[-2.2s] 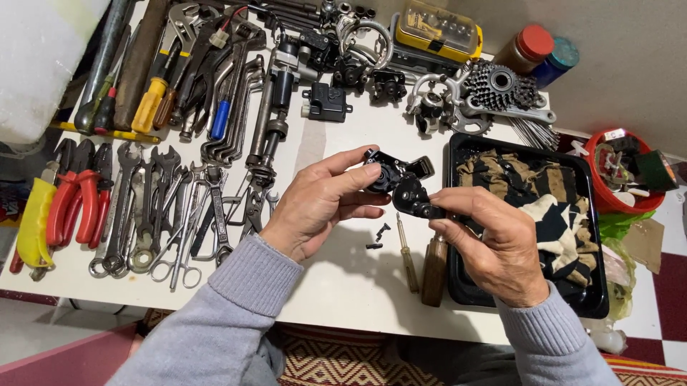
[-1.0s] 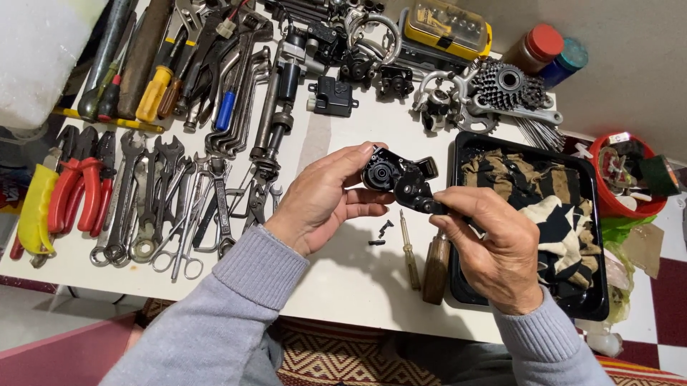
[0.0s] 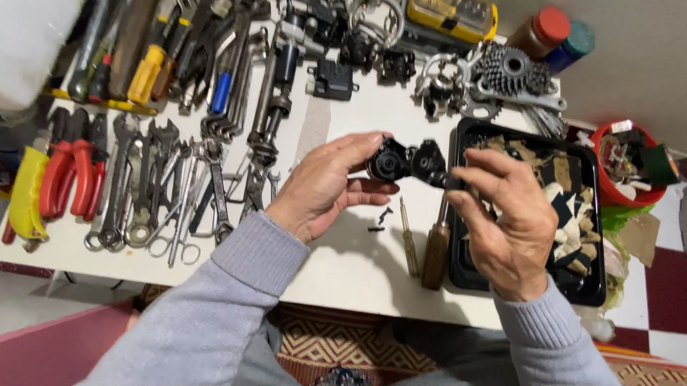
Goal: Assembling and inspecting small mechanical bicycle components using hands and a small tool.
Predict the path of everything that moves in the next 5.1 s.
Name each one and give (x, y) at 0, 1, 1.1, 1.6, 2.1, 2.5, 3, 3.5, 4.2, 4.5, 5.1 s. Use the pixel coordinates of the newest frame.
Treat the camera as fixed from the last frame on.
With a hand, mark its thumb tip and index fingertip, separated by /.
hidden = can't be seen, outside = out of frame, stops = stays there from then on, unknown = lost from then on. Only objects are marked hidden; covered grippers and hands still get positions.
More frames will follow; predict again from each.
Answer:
black gear shifter body: (397, 162) (393, 154) (392, 153) (391, 148) (381, 144) (384, 145) (381, 145) (377, 144) (381, 149) stops
round black shifter cover with lever: (429, 164) (428, 170) (422, 174) (411, 179) stops
small black stepped lever piece: (385, 214) (385, 214) (385, 214) (385, 214) (385, 214) (385, 214) (381, 208) (385, 195) (397, 187) stops
left hand: (377, 135)/(393, 138) (373, 129)/(383, 137) (371, 129)/(381, 136) (382, 151)/(378, 131) (376, 147)/(355, 131) (379, 147)/(358, 131) (376, 145)/(358, 132) (376, 145)/(357, 132) (381, 152)/(362, 137) (382, 153)/(364, 139) (384, 153)/(371, 146)
right hand: (453, 187)/(458, 169) (435, 186)/(444, 173) (428, 192)/(438, 174) (420, 195)/(427, 187) (397, 209)/(393, 194) (391, 211)/(387, 204) (392, 209)/(395, 202) (392, 208)/(393, 200) (411, 203)/(406, 188) (413, 198)/(408, 187) (423, 184)/(414, 184)

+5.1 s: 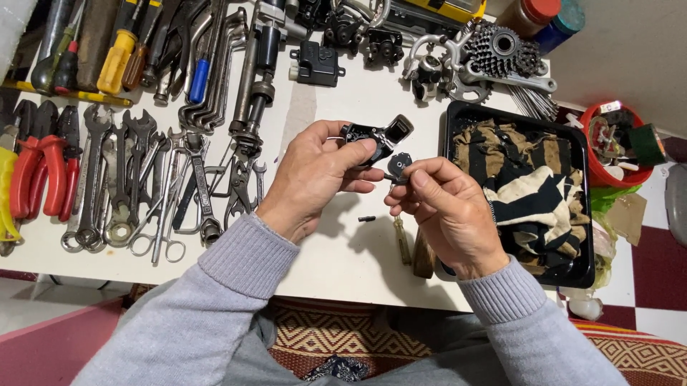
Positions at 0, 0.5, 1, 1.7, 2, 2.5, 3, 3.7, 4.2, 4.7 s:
black gear shifter body: (375, 139) (376, 141) (397, 169) (408, 196) (406, 203) (402, 207) (397, 203) (396, 197) stops
small black stepped lever piece: (394, 179) (409, 171) (432, 163) (434, 166) (426, 169) hidden hidden hidden hidden hidden
left hand: (374, 142)/(361, 135) (377, 147)/(361, 131) (395, 171)/(389, 150) (408, 199)/(417, 176) (410, 204)/(417, 187) (413, 193)/(411, 189) (409, 188)/(409, 181) (406, 172)/(409, 174) (402, 166)/(408, 176) (403, 162)/(409, 173)
right hand: (416, 174)/(406, 173) (418, 178)/(414, 164) (436, 167)/(447, 145) (438, 168)/(439, 156) (426, 172)/(430, 165) (419, 176)/(422, 177) (417, 185)/(416, 171) (421, 183)/(421, 160) (417, 185)/(421, 156) (423, 183)/(429, 154)

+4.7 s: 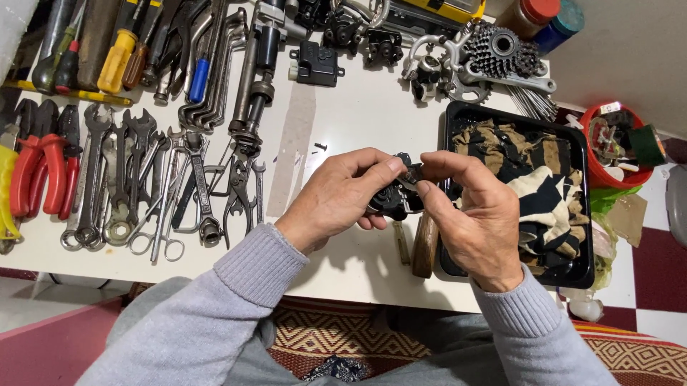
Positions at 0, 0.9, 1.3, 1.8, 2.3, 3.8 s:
left hand: (399, 160)/(406, 172) (404, 205)/(403, 175) (405, 204)/(405, 172) (406, 197)/(410, 168) (411, 186)/(415, 177) (410, 222)/(409, 184)
right hand: (420, 181)/(425, 152) (423, 185)/(427, 157) (421, 184)/(434, 153) (408, 189)/(419, 165) (405, 194)/(416, 177) (409, 192)/(407, 190)

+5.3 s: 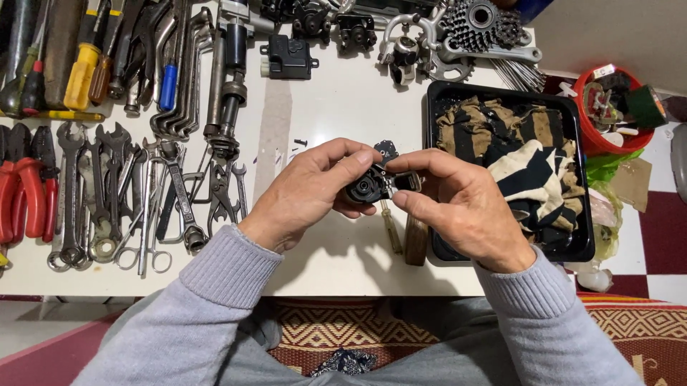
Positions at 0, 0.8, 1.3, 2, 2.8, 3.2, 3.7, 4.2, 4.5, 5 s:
black gear shifter body: (376, 186) (372, 197) (374, 197) (374, 194) (350, 152) (345, 147) (339, 142) (335, 138) (335, 141) (341, 150)
left hand: (370, 152)/(379, 160) (375, 170)/(379, 172) (374, 176)/(380, 174) (376, 188)/(381, 173) (337, 172)/(340, 134) (335, 168)/(334, 132) (329, 166)/(328, 130) (331, 155)/(329, 118) (333, 158)/(331, 120) (337, 168)/(342, 132)
right hand: (395, 201)/(388, 168) (383, 189)/(382, 172) (388, 191)/(386, 172) (383, 196)/(386, 174) (394, 179)/(390, 171) (365, 214)/(364, 212) (407, 180)/(407, 163) (393, 171)/(394, 156) (363, 165)/(361, 158) (360, 168)/(359, 166)

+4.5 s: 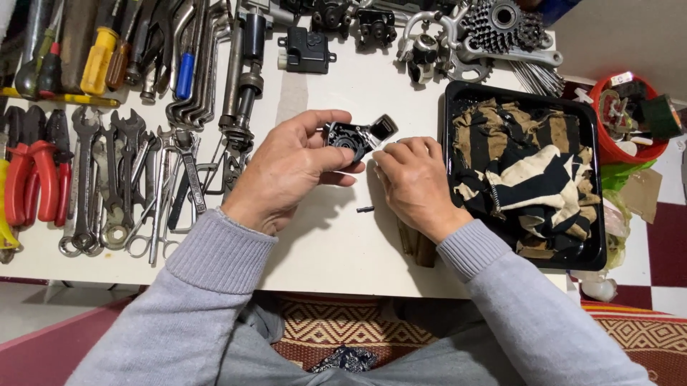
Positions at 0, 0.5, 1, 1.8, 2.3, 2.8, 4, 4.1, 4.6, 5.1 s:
black gear shifter body: (356, 138) (362, 148) (369, 152) (362, 150) stops
small pale metal piece: hidden hidden hidden hidden (390, 180) (392, 173) (392, 162) stops
left hand: (355, 156)/(353, 117) (358, 166)/(364, 129) (362, 173)/(372, 137) (357, 167)/(362, 133) stops
right hand: (378, 163)/(377, 156) (374, 167)/(374, 165) (354, 175)/(358, 161) (372, 175)/(381, 177) (395, 185)/(385, 174) (399, 179)/(393, 169) (408, 158)/(395, 155) stops

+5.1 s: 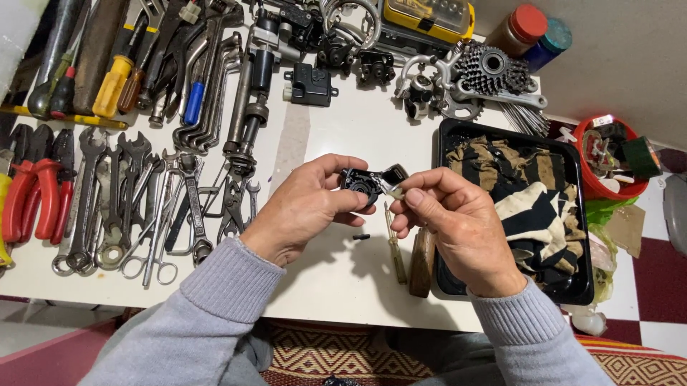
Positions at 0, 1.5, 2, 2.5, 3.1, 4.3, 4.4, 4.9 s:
right hand: (410, 194)/(402, 190) (402, 203)/(399, 189) (402, 203)/(402, 190) (402, 207)/(405, 190) (402, 206)/(405, 188) (400, 202)/(400, 191) (400, 203)/(400, 190) (393, 199)/(394, 190)

